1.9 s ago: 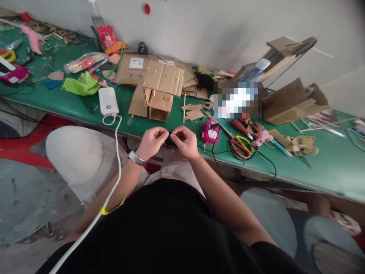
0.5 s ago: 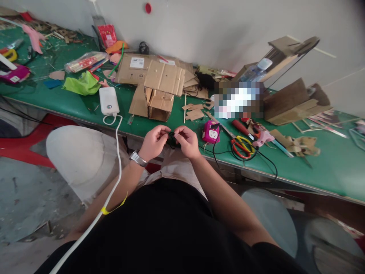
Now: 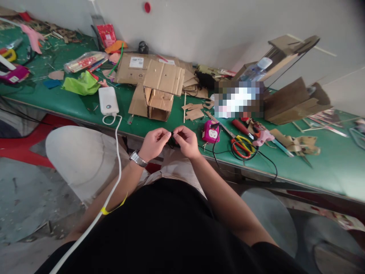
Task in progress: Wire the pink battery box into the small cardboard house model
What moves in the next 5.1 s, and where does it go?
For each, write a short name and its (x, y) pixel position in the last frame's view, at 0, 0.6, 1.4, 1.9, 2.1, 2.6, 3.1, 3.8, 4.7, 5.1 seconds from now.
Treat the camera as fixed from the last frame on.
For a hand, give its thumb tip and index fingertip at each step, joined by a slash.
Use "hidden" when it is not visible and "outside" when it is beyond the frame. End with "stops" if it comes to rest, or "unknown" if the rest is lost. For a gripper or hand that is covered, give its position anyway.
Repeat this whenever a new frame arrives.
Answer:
right hand: (173, 133)/(174, 135) (173, 134)/(172, 131) (169, 134)/(169, 133) (170, 132)/(170, 132) (170, 133)/(169, 132) (171, 132)/(170, 132) (168, 135)/(167, 130) (169, 135)/(169, 135) (169, 134)/(169, 128) (171, 133)/(172, 133)

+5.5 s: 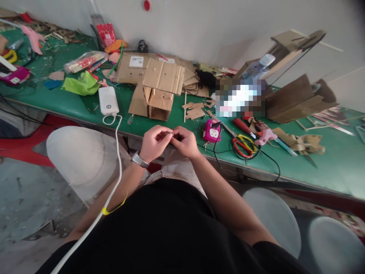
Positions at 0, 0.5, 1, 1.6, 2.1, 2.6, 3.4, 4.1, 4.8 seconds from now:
left hand: (172, 133)/(172, 133) (170, 130)/(169, 132) (170, 132)/(171, 130) (169, 131)/(168, 133) (166, 131)/(166, 133) stops
right hand: (166, 137)/(171, 138) (170, 132)/(172, 134) (170, 132)/(171, 134) (169, 133)/(170, 135) (169, 133)/(171, 135) stops

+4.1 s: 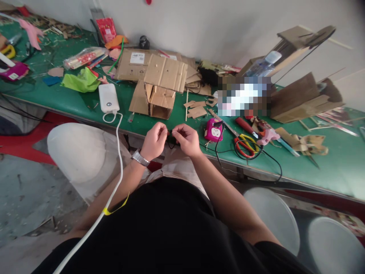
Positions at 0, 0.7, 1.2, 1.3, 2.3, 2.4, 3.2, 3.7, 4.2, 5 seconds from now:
left hand: (166, 129)/(165, 134) (167, 128)/(166, 132) (170, 131)/(170, 131) (170, 130)/(170, 132) (170, 128)/(168, 132) (170, 128)/(168, 132) (172, 128)/(170, 131) (172, 129)/(169, 132) (175, 131)/(172, 132) (172, 131)/(171, 133)

